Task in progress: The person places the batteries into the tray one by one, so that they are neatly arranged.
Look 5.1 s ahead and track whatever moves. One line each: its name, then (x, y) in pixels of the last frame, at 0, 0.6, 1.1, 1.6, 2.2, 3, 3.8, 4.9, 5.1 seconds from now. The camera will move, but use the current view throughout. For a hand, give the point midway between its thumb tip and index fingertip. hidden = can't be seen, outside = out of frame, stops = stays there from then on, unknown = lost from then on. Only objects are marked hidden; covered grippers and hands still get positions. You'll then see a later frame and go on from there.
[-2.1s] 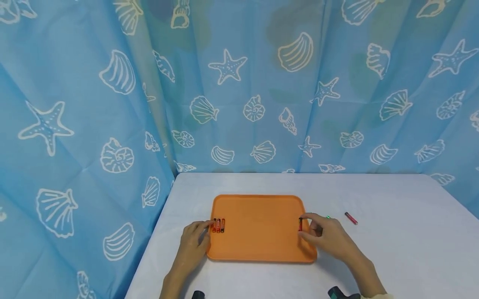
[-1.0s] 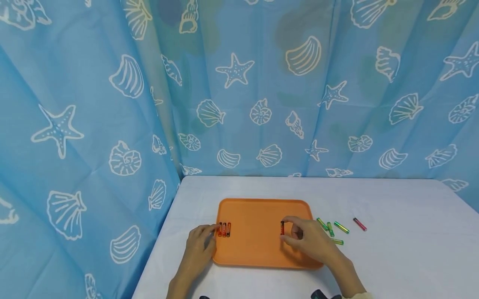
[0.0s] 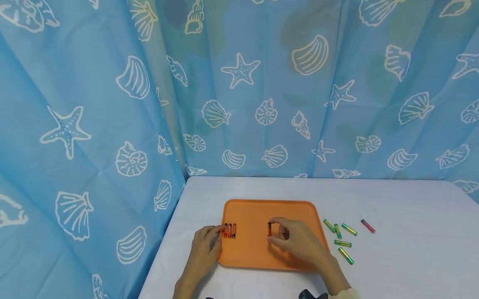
red and black battery: (269, 229) (253, 228) (243, 228) (239, 229) stops
right hand: (271, 228) (254, 227) (245, 227) (242, 227) (241, 227) (278, 223) (354, 217) (362, 224) (358, 223)

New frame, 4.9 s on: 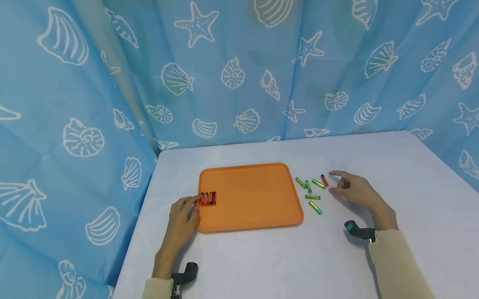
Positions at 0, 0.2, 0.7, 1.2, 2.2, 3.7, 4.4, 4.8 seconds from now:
red and black battery: (325, 180) (325, 180) (326, 181) (302, 180) (264, 187) (224, 194) (218, 196) (217, 196)
right hand: (330, 182) (326, 181) (324, 181) (304, 180) (268, 187) (229, 194) (222, 196) (221, 195)

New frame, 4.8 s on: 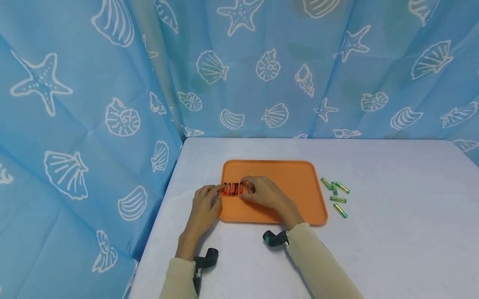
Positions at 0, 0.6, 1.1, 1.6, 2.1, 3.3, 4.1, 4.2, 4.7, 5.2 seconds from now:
green battery: (335, 189) (335, 189) (335, 189) hidden hidden (334, 187) (333, 186) (333, 186) (329, 184) (326, 184)
right hand: (245, 189) (247, 187) (269, 186) (292, 183) (325, 182) (334, 189) (333, 186) (334, 187) (332, 187) (329, 187)

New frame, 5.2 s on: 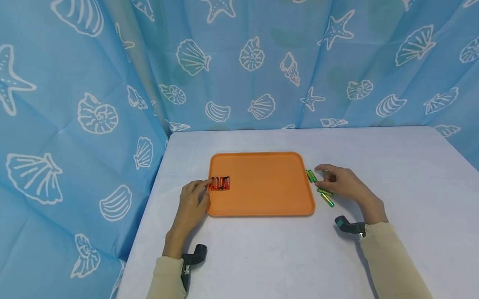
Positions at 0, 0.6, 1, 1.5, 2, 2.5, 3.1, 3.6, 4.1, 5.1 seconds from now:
green battery: (313, 175) (315, 176) (309, 175) (285, 177) (270, 181) (258, 183) (245, 183) (237, 182) (233, 183) (232, 183)
right hand: (316, 178) (314, 178) (309, 176) (286, 177) (272, 180) (260, 183) (247, 184) (239, 183) (235, 182) (253, 179)

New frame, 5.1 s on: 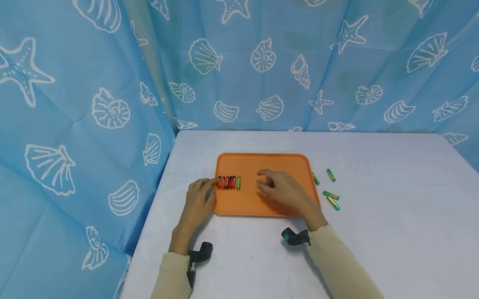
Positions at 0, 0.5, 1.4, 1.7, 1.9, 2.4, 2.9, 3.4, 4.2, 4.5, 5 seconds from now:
green battery: (333, 203) (333, 202) (332, 200) (329, 202) (329, 202) (329, 206) (329, 206) (328, 206) (325, 197) (305, 191) (276, 187)
right hand: (260, 180) (294, 181) (334, 205) (331, 203) (329, 204) (329, 206) (328, 207) (328, 205) (323, 196) (305, 191) (278, 188)

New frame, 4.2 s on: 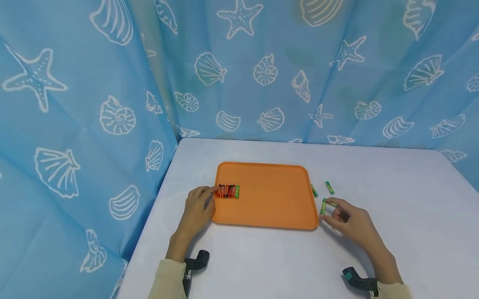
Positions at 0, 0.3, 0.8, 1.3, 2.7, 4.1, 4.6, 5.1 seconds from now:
green battery: (323, 208) (304, 201) (275, 196) (260, 195) (243, 190) stops
right hand: (321, 207) (303, 201) (277, 197) (263, 194) (245, 191) (266, 187) (305, 191) (330, 198)

